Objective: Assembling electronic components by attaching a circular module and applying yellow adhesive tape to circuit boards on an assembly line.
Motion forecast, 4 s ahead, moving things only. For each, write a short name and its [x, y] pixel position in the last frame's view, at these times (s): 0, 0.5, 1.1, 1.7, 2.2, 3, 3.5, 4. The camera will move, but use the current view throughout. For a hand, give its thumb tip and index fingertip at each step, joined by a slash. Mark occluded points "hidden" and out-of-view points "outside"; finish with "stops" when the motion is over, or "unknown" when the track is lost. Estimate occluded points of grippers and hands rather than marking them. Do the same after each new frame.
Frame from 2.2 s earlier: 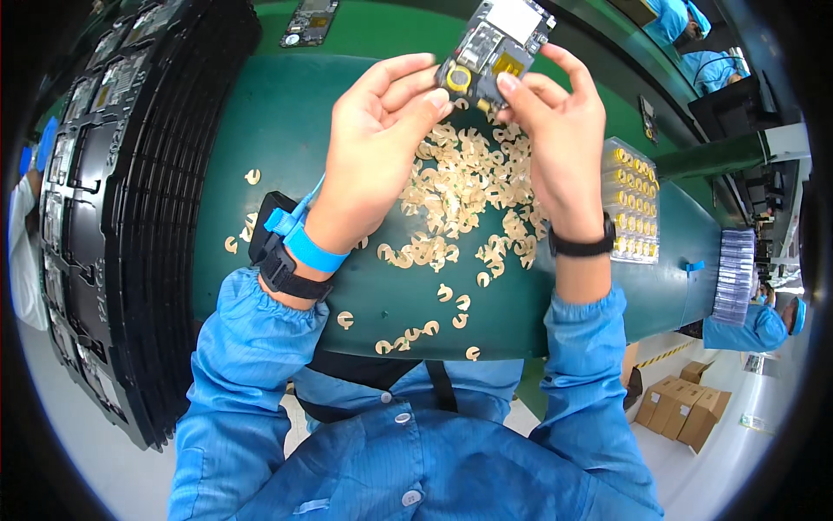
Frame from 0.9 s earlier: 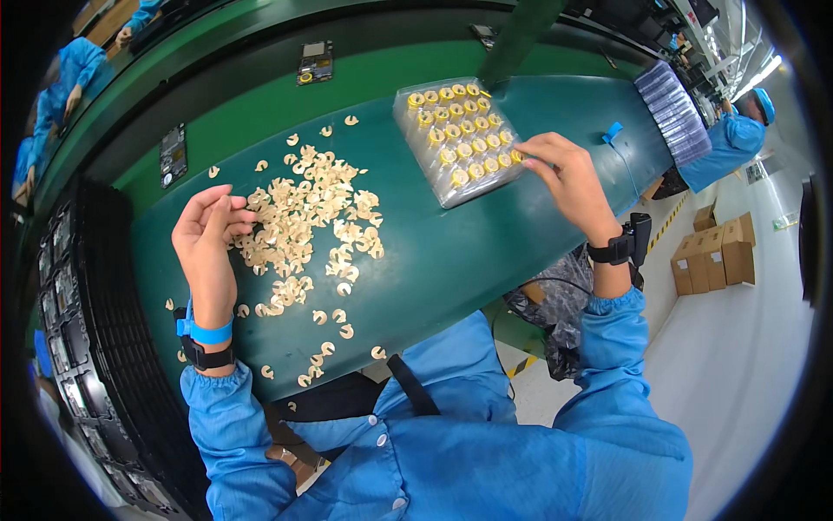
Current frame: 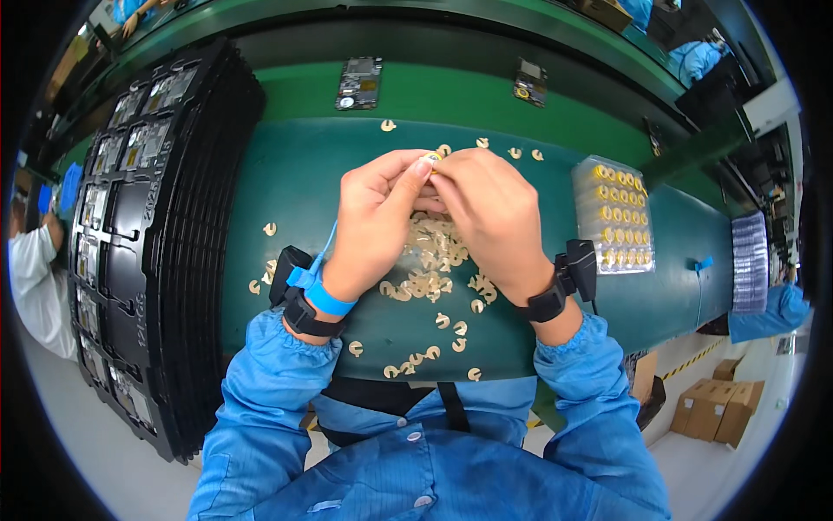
black circuit board: [359, 82] [359, 82] [359, 82] [359, 82] [359, 82] [359, 82] [449, 87] [432, 71]
yellow-rimmed circular module: [432, 158] [436, 170] [442, 167] [426, 149] [448, 170] [438, 165] [473, 67] [490, 38]
left hand: [425, 162]/[446, 159] [426, 170]/[437, 170] [440, 178]/[445, 166] [410, 157]/[425, 144] [430, 175]/[448, 157] [430, 172]/[434, 172] [429, 170]/[395, 128] [415, 157]/[410, 145]
right hand: [441, 187]/[446, 171] [453, 177]/[452, 169] [449, 181]/[453, 176] [470, 167]/[469, 177] [468, 162]/[454, 176] [445, 176]/[445, 167] [458, 100]/[476, 70] [449, 88]/[492, 49]

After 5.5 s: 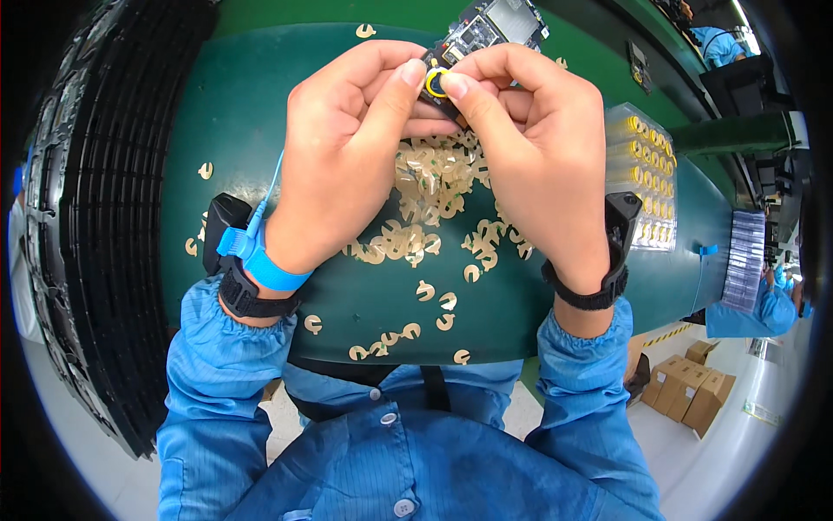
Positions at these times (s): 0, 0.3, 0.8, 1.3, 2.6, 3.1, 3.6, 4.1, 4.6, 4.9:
black circuit board: [484, 39] [482, 42] [471, 44] [465, 41] [450, 46] [451, 46] [450, 46] [459, 39] [461, 6] outside
yellow-rimmed circular module: [437, 82] [435, 83] [437, 82] [430, 72] [415, 63] [415, 64] [417, 60] [419, 58] [403, 52] outside
left hand: [420, 64]/[438, 59] [417, 65]/[436, 62] [425, 71]/[433, 54] [409, 61]/[424, 41] [389, 54]/[400, 33] [384, 56]/[401, 30] [395, 63]/[402, 27] [392, 62]/[402, 29] [391, 50]/[405, 28] [382, 39]/[372, 13]
right hand: [463, 86]/[462, 86] [460, 86]/[459, 88] [457, 83]/[458, 83] [450, 73]/[457, 64] [452, 87]/[452, 62] [446, 92]/[439, 67] [457, 88]/[459, 56] [465, 81]/[439, 51] [470, 41]/[464, 38] outside/[479, 7]

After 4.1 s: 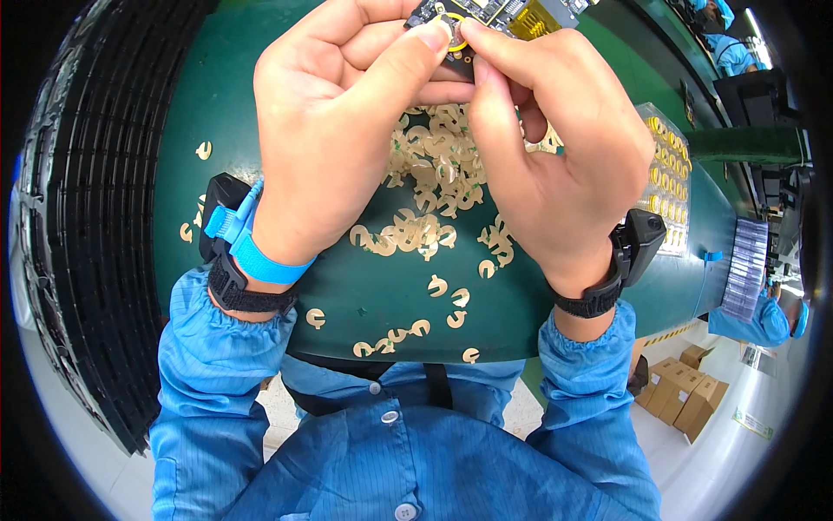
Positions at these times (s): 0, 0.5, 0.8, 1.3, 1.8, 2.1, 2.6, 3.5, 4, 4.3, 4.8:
black circuit board: [497, 16] outside outside outside [573, 1] stops
black circuit board: hidden outside outside outside outside outside outside outside [496, 27] [512, 51] [517, 58]
yellow-rimmed circular module: [452, 33] outside outside hidden hidden hidden [700, 32] stops
yellow-rimmed circular module: hidden hidden hidden hidden hidden hidden hidden [475, 61] [483, 75] [480, 78] [474, 82]
left hand: [417, 36]/[428, 4] [416, 23]/[431, 3] [403, 13]/outside [396, 33]/[396, 6] [374, 24]/[376, 16] [402, 27]/[411, 14] [404, 50]/[409, 32] [462, 88]/[472, 69] [458, 83]/[465, 78] [472, 103]/[474, 100] [470, 89]/[481, 98]
right hand: [495, 64]/[472, 27] [503, 21]/[493, 19] outside outside outside outside [689, 180]/[694, 169] [510, 71]/[502, 57] [510, 94]/[513, 76] [508, 128]/[526, 110] [528, 97]/[541, 81]

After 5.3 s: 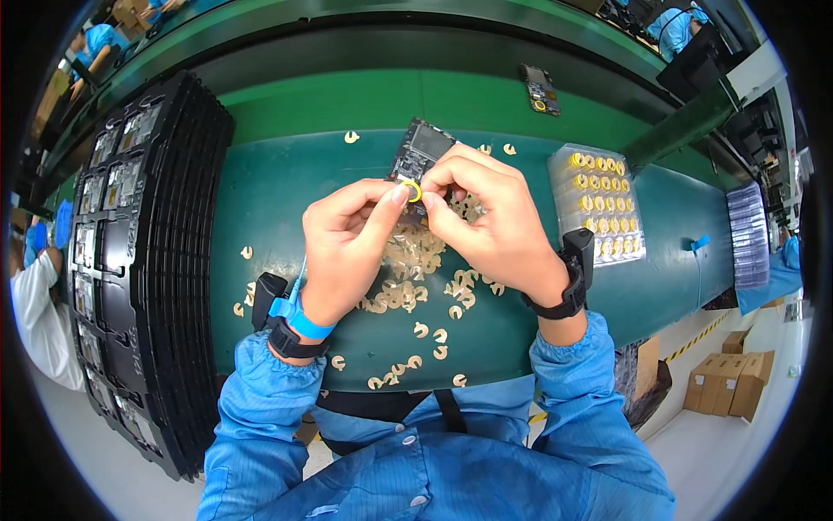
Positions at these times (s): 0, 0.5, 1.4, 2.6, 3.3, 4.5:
black circuit board: [422, 159] [424, 156] [420, 172] [429, 136] [435, 143] [425, 157]
yellow-rimmed circular module: [410, 191] [412, 192] [422, 171] [402, 190] stops
left hand: [403, 195]/[410, 192] [404, 202]/[412, 195] [392, 187]/[410, 185] [383, 179]/[390, 153] [383, 178]/[401, 159] [398, 182]/[405, 155]
right hand: [432, 204]/[434, 193] [427, 212]/[433, 200] [439, 187]/[438, 171] [418, 189]/[417, 187] [421, 193]/[426, 189] [420, 191]/[431, 196]

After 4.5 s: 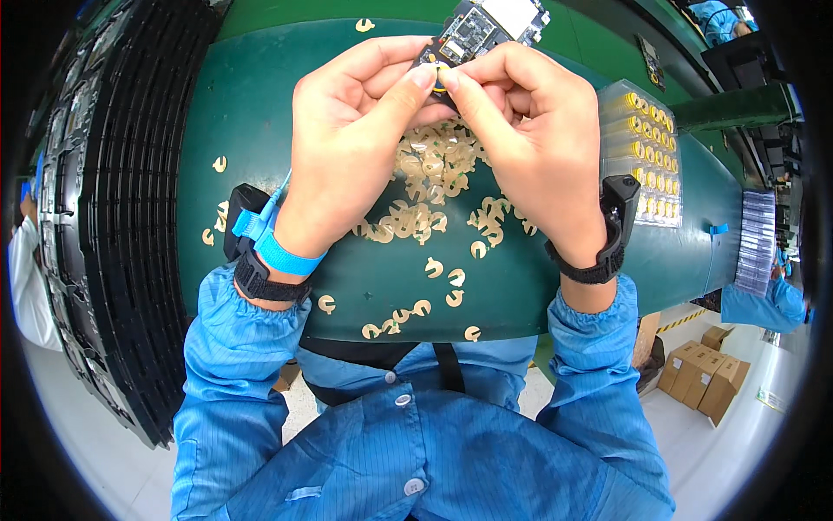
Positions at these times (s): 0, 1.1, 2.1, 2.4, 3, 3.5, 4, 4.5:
black circuit board: [482, 34] [473, 34] [453, 40] [464, 36] outside [606, 1] stops
yellow-rimmed circular module: [439, 78] [429, 75] [416, 62] [417, 61] outside [598, 7] stops
left hand: [430, 71]/[439, 42] [423, 64]/[431, 35] [388, 56]/[399, 25] [391, 51]/[403, 22] [363, 50]/[377, 37] [370, 56]/[383, 44] outside [447, 43]/[458, 41]
right hand: [456, 87]/[471, 97] [455, 82]/[465, 76] [487, 64]/[496, 30] [487, 49]/[530, 25] outside [661, 63]/[654, 55] [681, 125]/[678, 117] [481, 55]/[478, 40]

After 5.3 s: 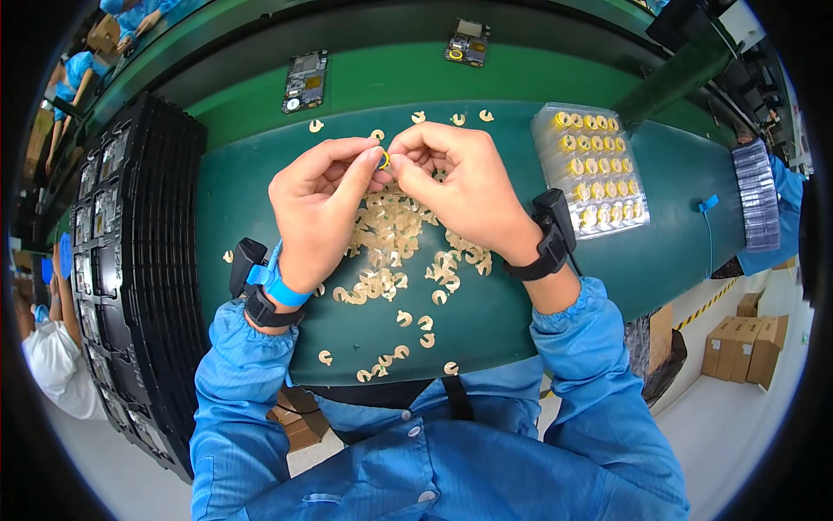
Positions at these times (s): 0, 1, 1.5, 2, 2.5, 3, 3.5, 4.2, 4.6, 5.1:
black circuit board: [306, 81] [306, 81] [306, 81] [306, 81] [346, 64] [338, 58] [336, 103] [359, 133] [360, 138] [362, 143]
yellow-rimmed circular module: [381, 159] [384, 153] [384, 144] [384, 131] [365, 23] outside [421, 82] [382, 142] stops
left hand: [374, 157]/[378, 142] [368, 157]/[377, 142] [376, 153]/[383, 148] [375, 146]/[381, 130] [347, 133]/[331, 103] [344, 124]/[347, 114] [355, 129]/[374, 126] [361, 140]/[381, 128] [362, 139]/[379, 124] [360, 140]/[371, 118]
right hand: [395, 166]/[396, 162] [393, 145]/[394, 171] [395, 152]/[391, 144] [387, 136]/[391, 132] [358, 94]/[375, 23] [365, 66]/[413, 4] [419, 107]/[429, 80] [397, 143]/[401, 142] [397, 138]/[399, 138] [389, 142]/[398, 146]

